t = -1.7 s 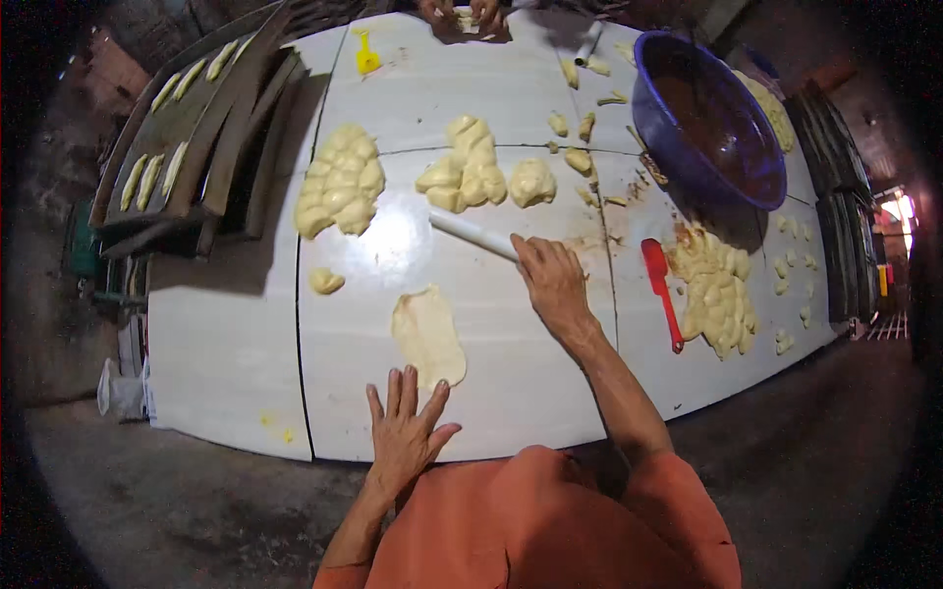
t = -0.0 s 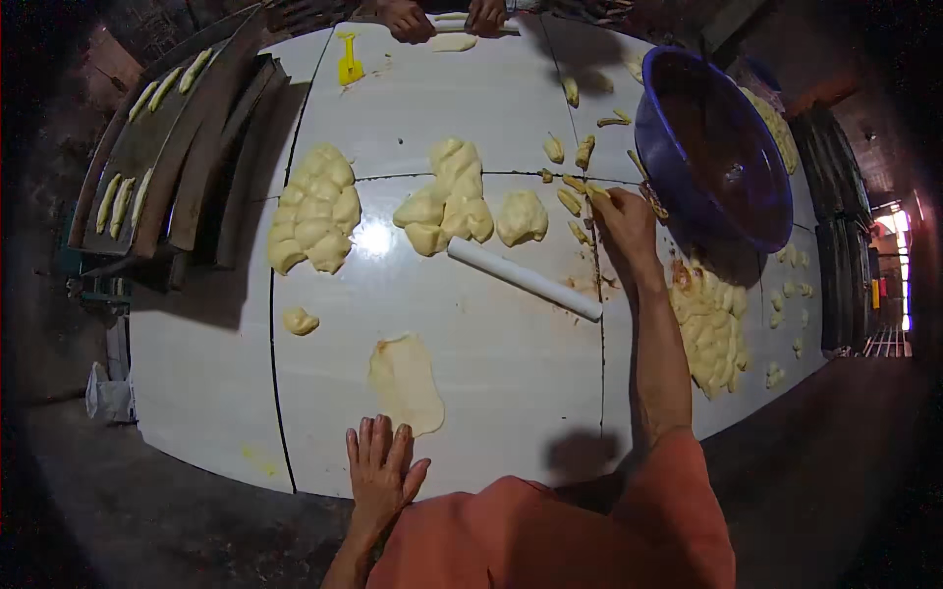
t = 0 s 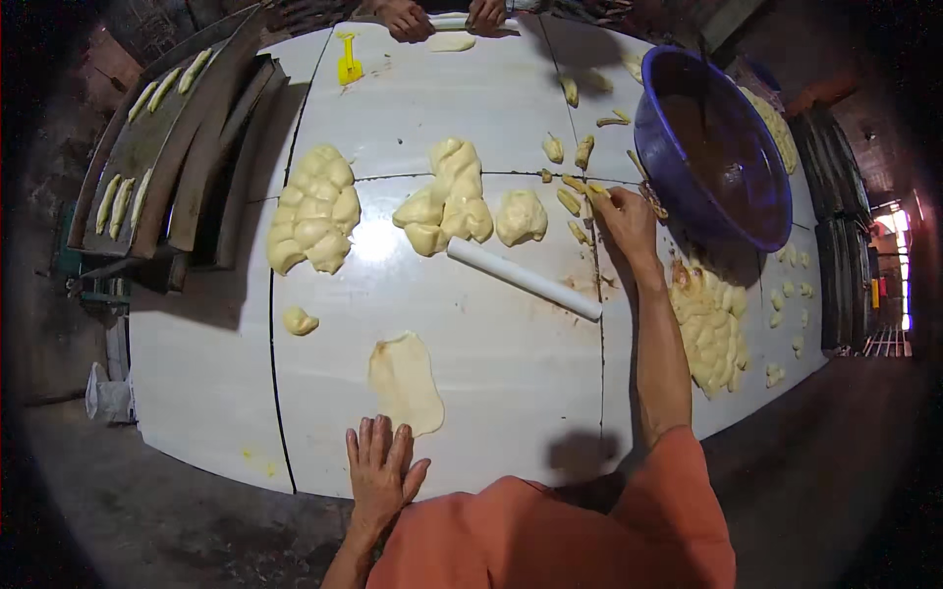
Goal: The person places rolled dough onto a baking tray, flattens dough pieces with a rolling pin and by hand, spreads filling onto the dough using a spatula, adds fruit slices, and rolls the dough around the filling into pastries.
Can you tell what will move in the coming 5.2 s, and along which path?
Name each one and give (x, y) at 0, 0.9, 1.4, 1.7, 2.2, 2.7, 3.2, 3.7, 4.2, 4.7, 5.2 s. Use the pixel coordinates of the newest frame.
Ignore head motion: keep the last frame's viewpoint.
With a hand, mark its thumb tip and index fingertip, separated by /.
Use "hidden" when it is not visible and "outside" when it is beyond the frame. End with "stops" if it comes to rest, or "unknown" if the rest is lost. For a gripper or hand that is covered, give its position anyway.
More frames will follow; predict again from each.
red spatula: (650, 330) (650, 330) (650, 330) (650, 330) (651, 323) (640, 334) (755, 221) (703, 195) (719, 200) (501, 358) (441, 394)
tapered banana slice: (597, 191) (608, 200) (430, 385) (461, 367) (563, 339) stops
left hand: (422, 462)/(401, 426) (422, 459)/(404, 427) (428, 452)/(407, 423) (428, 451)/(409, 422) (418, 451)/(403, 424) (414, 455)/(405, 427) (407, 450)/(386, 424) (405, 451)/(388, 428) (407, 451)/(389, 428) (436, 440)/(412, 419) (443, 440)/(420, 417)
right hand: (594, 193)/(602, 193) (605, 203)/(615, 199) (454, 379)/(451, 362) (479, 374)/(476, 358) (650, 331)/(662, 320) (641, 346)/(652, 336) (759, 233)/(757, 220) (702, 198)/(699, 190) (721, 194)/(713, 192) (525, 350)/(514, 330) (465, 392)/(457, 376)

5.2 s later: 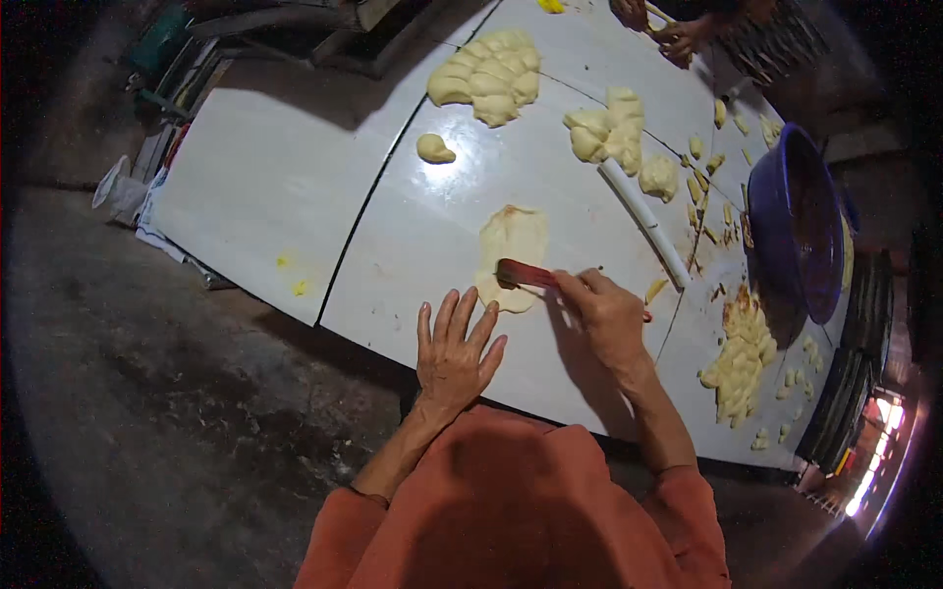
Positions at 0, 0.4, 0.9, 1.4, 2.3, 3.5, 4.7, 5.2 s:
red spatula: (548, 280) (555, 283) (552, 288) (697, 274) (727, 292) (713, 276) stops
brown-stained dough piece: hidden hidden hidden hidden (743, 309) (761, 310) (586, 302) (578, 301)
left hand: (499, 339)/(493, 303) (498, 339)/(491, 303) (493, 337)/(488, 301) (472, 335)/(468, 300) (461, 331)/(455, 296) (759, 316)/(752, 301) (587, 314)/(574, 304) (581, 360)/(584, 303)
right hand: (564, 291)/(564, 273) (569, 293)/(571, 276) (560, 304)/(560, 285) (688, 288)/(683, 276) (714, 289)/(717, 277) (769, 313)/(772, 305) (603, 304)/(600, 282) (564, 349)/(585, 290)

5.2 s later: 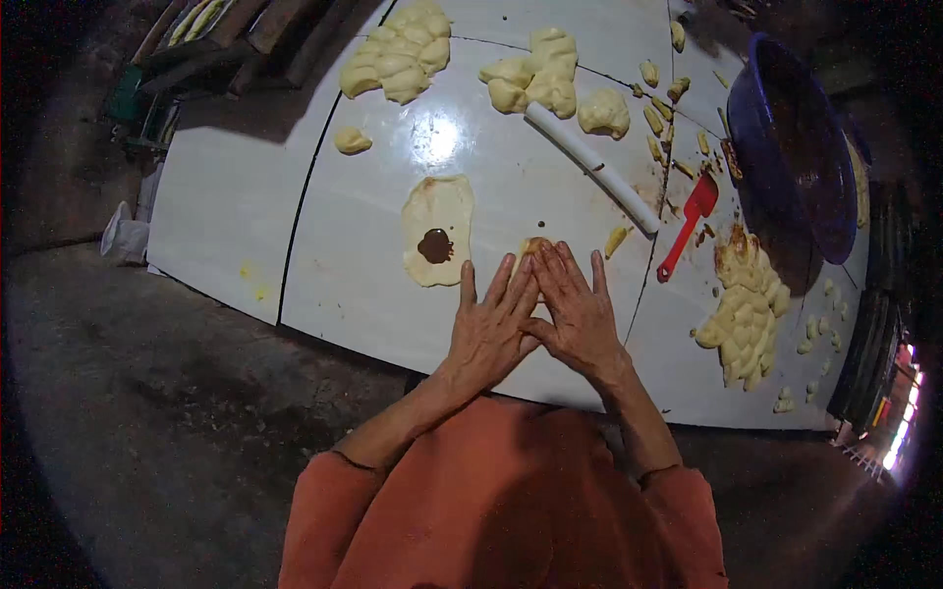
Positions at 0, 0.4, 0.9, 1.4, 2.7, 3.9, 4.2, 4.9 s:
white rolling pin: (594, 166) (594, 166) (595, 159) (608, 152) (547, 270) (550, 256) (551, 249) (550, 260)
left hand: (545, 328)/(538, 266) (530, 326)/(529, 261) (530, 312)/(517, 247) (524, 315)/(516, 250) (543, 243)/(543, 181) (519, 277)/(520, 248) (524, 299)/(528, 279) (523, 268)/(527, 228)
right hand: (520, 318)/(537, 252) (535, 313)/(553, 252) (598, 211)/(608, 182) (633, 188)/(639, 165) (558, 279)/(568, 229) (562, 303)/(552, 277) (557, 297)/(553, 283) (571, 280)/(574, 242)

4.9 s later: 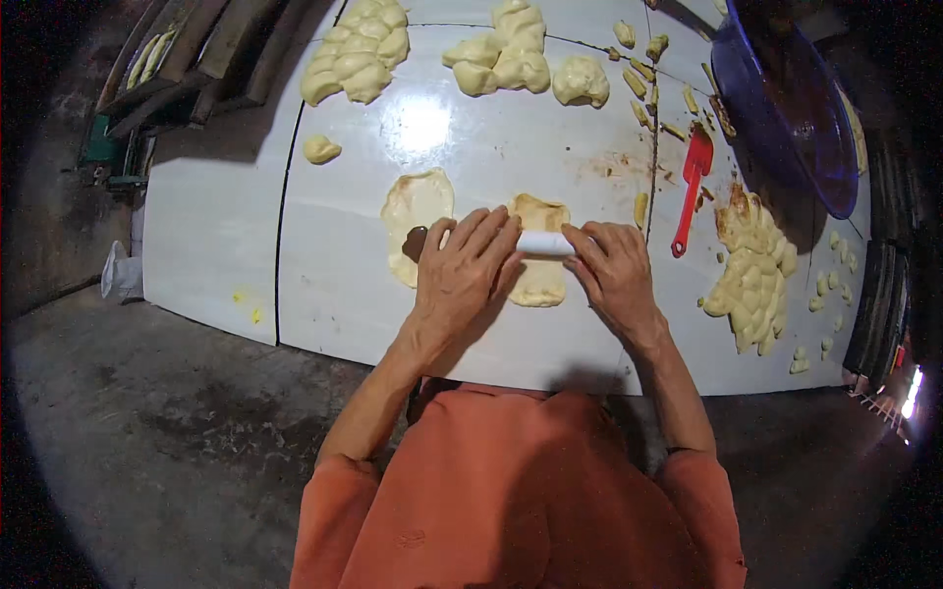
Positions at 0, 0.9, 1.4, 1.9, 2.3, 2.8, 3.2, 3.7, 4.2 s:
white rolling pin: (542, 243) (543, 288) (624, 185) (632, 186) (632, 186) (632, 186) (632, 186) (617, 148) (606, 147)
red spatula: (694, 181) (694, 181) (694, 181) (694, 181) (694, 181) (694, 177) (728, 206) (720, 182) (714, 202)
left hand: (515, 254)/(514, 211) (530, 289)/(520, 227) (521, 249)/(495, 185) (541, 250)/(512, 183) (527, 330)/(506, 265) (523, 355)/(526, 307) (583, 329)/(598, 284) (622, 242)/(628, 224) (535, 276)/(546, 241)
right hand: (568, 259)/(566, 220) (559, 310)/(558, 264) (617, 239)/(638, 202) (526, 250)/(550, 183) (547, 308)/(560, 251) (689, 197)/(696, 202) (711, 222)/(725, 207) (713, 200)/(719, 185) (699, 219)/(708, 205)

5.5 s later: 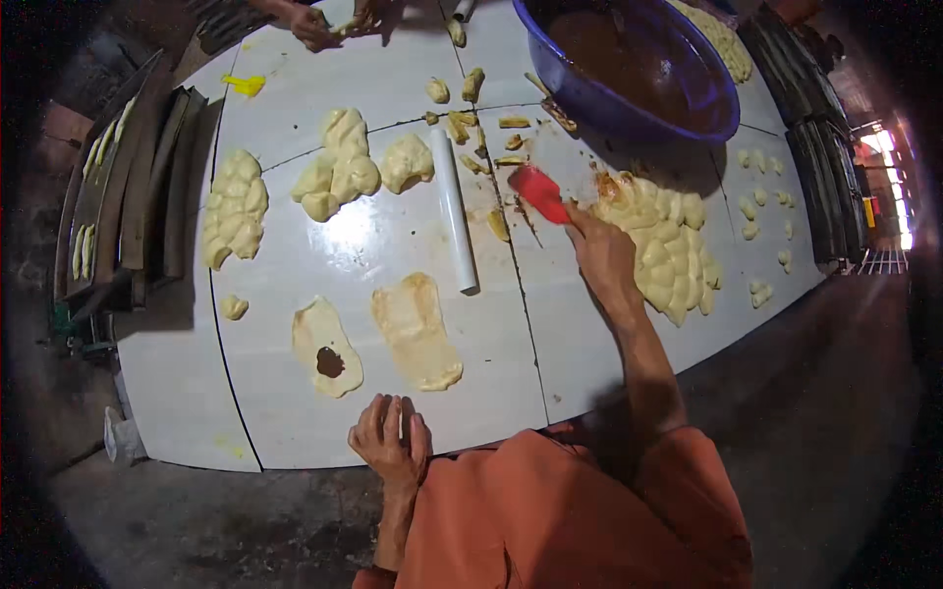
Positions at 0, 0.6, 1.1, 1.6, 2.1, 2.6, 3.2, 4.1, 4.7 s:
red spatula: (554, 208) (469, 356) (568, 215) (627, 101) (624, 93) (622, 99) (605, 138) (466, 342) (479, 334)
left hand: (413, 414)/(396, 395) (422, 415)/(406, 395) (447, 414)/(432, 389) (447, 416)/(434, 391) (446, 421)/(431, 399) (442, 418)/(430, 397) (446, 408)/(434, 388) (457, 408)/(441, 382) (454, 408)/(440, 380)
right hand: (577, 222)/(576, 204) (512, 357)/(505, 340) (601, 240)/(599, 223) (631, 101)/(626, 90) (627, 92)/(625, 94) (625, 94)/(622, 94) (612, 140)/(603, 135) (498, 346)/(490, 326) (501, 330)/(499, 313)

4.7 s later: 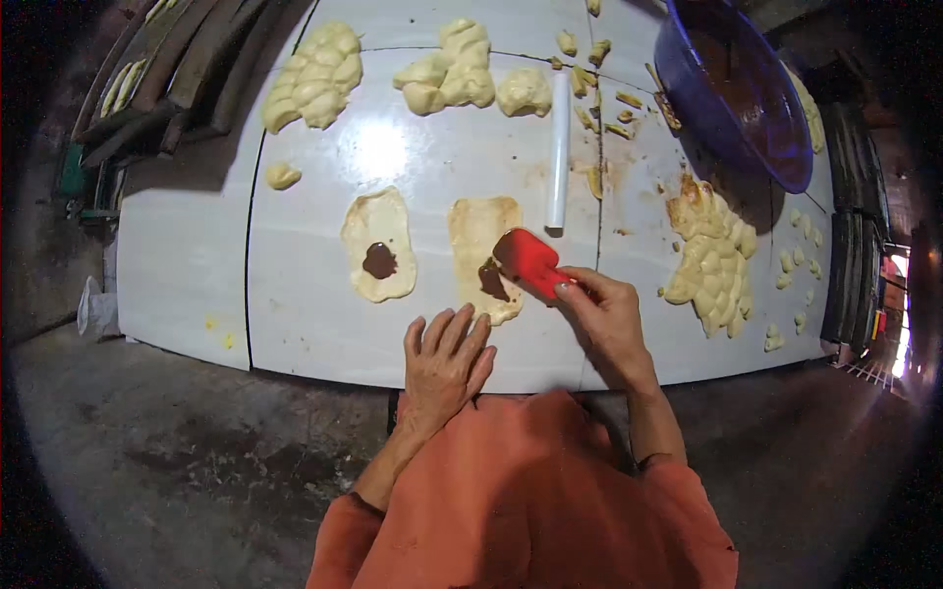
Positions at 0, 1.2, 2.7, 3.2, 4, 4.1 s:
red spatula: (548, 280) (669, 181) (686, 225) stops
short banana slice: (629, 100) (629, 100) (489, 287) (491, 279) hidden hidden
left hand: (488, 351)/(485, 318) (475, 355)/(471, 325) (476, 330)/(476, 308) (463, 290)/(460, 281) (479, 278)/(470, 266) (476, 273)/(468, 261)
right hand: (567, 283)/(566, 267) (663, 171)/(674, 156) (506, 302)/(501, 279) (527, 282)/(524, 272) (502, 272)/(511, 260) (507, 266)/(511, 253)

